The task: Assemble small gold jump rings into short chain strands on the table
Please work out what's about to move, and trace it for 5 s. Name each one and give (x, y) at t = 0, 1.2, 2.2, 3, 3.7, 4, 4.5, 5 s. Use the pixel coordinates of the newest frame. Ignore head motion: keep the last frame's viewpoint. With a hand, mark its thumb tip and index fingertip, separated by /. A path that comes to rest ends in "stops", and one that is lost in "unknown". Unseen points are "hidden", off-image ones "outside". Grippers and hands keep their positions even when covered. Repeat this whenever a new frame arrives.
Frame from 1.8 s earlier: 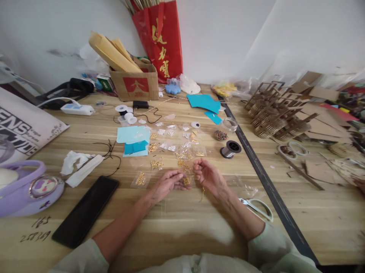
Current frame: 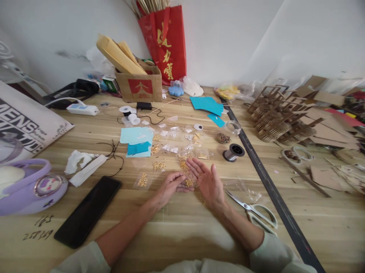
left hand: (190, 176)/(190, 179) (190, 176)/(189, 178) (190, 176)/(190, 178) (183, 173)/(186, 175) (183, 173)/(186, 176) (184, 173)/(187, 176) (185, 174)/(187, 176) (186, 176)/(188, 177)
right hand: (214, 163)/(195, 159) (211, 169)/(192, 160) (208, 170)/(190, 162) (203, 190)/(203, 193) (203, 188)/(203, 191) (198, 176)/(198, 179) (194, 176)/(193, 179) (194, 176)/(190, 177)

